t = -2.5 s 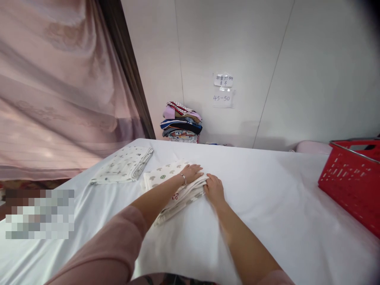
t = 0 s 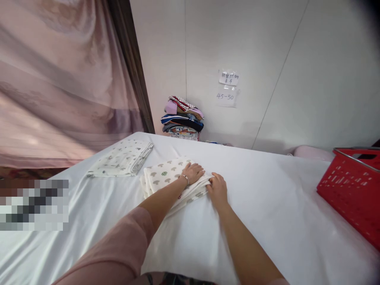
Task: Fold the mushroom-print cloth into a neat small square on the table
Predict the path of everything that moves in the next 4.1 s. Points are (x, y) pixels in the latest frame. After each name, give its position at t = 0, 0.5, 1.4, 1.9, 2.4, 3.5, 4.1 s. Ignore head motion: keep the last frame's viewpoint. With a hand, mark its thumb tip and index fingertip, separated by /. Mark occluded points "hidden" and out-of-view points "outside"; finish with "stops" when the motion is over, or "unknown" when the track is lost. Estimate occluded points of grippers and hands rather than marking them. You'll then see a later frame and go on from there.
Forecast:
white mushroom-print cloth: (173, 182) (173, 181) (173, 182) (177, 184) (180, 184) (184, 190) (177, 190)
left hand: (204, 172)/(204, 171) (204, 171)/(204, 171) (203, 172)/(204, 171) (204, 173)/(204, 173) (158, 176)/(157, 174) (155, 189)/(153, 195) (158, 191)/(152, 191)

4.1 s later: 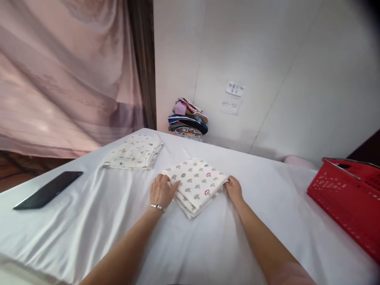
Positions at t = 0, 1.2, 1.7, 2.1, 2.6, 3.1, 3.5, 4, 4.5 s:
left hand: (180, 182)/(173, 182) (201, 201)/(203, 196) (200, 198)/(202, 197) (199, 193)/(200, 194) (198, 202)/(205, 193) (196, 195)/(199, 188) (195, 192)/(195, 184) (195, 193)/(196, 186) (194, 191)/(197, 188)
right hand: (227, 182)/(224, 180) (228, 181)/(225, 176) (228, 182)/(224, 179) (224, 191)/(222, 188) (222, 186)/(221, 183) (219, 192)/(218, 189) (215, 196)/(214, 192) (216, 191)/(216, 190) (213, 192)/(212, 193)

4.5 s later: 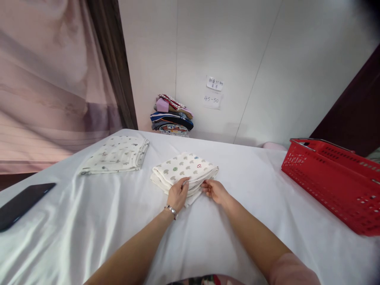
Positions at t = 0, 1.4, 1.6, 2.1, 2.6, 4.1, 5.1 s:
left hand: (187, 182)/(190, 180) (189, 185)/(190, 186) (188, 184)/(189, 185) (188, 185)/(189, 186) (189, 186)/(190, 188) (154, 172)/(155, 171) (196, 187)/(201, 177)

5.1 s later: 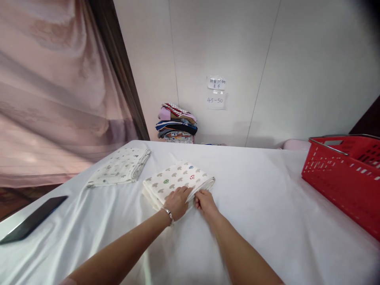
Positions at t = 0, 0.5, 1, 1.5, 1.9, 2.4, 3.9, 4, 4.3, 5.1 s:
left hand: (185, 203)/(193, 190) (193, 188)/(192, 184) (192, 184)/(192, 178) (197, 198)/(198, 185) (200, 198)/(200, 186) (207, 185)/(207, 178) (208, 172)/(208, 177) (208, 173)/(209, 176) (208, 174)/(210, 176) (209, 178)/(211, 175)
right hand: (195, 194)/(197, 197) (198, 189)/(200, 192) (199, 192)/(200, 195) (200, 189)/(200, 193) (216, 184)/(213, 183) (216, 180)/(212, 180) (216, 180)/(215, 182) (217, 180)/(215, 183) (215, 182)/(213, 183) (215, 180)/(214, 180)

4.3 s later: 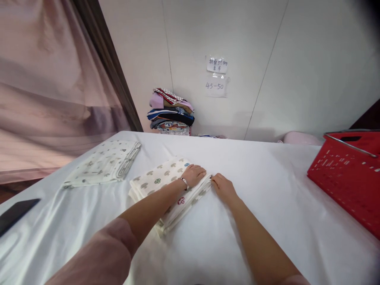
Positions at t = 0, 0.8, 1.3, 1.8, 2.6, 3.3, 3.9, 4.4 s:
left hand: (205, 172)/(207, 174) (206, 177)/(208, 173) (197, 182)/(198, 172) (185, 210)/(185, 195) (175, 211)/(178, 204) (164, 213)/(171, 200) (176, 210)/(182, 200) (174, 200)/(175, 193)
right hand: (213, 182)/(211, 183) (213, 180)/(212, 179) (214, 181)/(211, 177) (214, 181)/(209, 173) (213, 183)/(207, 175) (210, 183)/(204, 180) (210, 183)/(205, 180) (205, 199)/(196, 202)

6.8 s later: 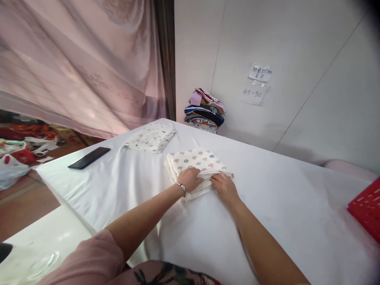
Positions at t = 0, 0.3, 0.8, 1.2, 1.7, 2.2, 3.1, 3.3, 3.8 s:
left hand: (202, 178)/(199, 177) (202, 180)/(200, 177) (198, 185)/(200, 181) (196, 187)/(200, 183) (171, 158)/(167, 154) (174, 159)/(172, 155) (200, 176)/(203, 168) (203, 180)/(206, 175) (199, 188)/(210, 177)
right hand: (216, 181)/(209, 181) (214, 183)/(208, 180) (213, 185)/(207, 183) (211, 186)/(206, 186) (209, 187)/(200, 184) (211, 187)/(202, 187) (208, 186)/(203, 186) (207, 187)/(204, 188) (208, 187)/(206, 188)

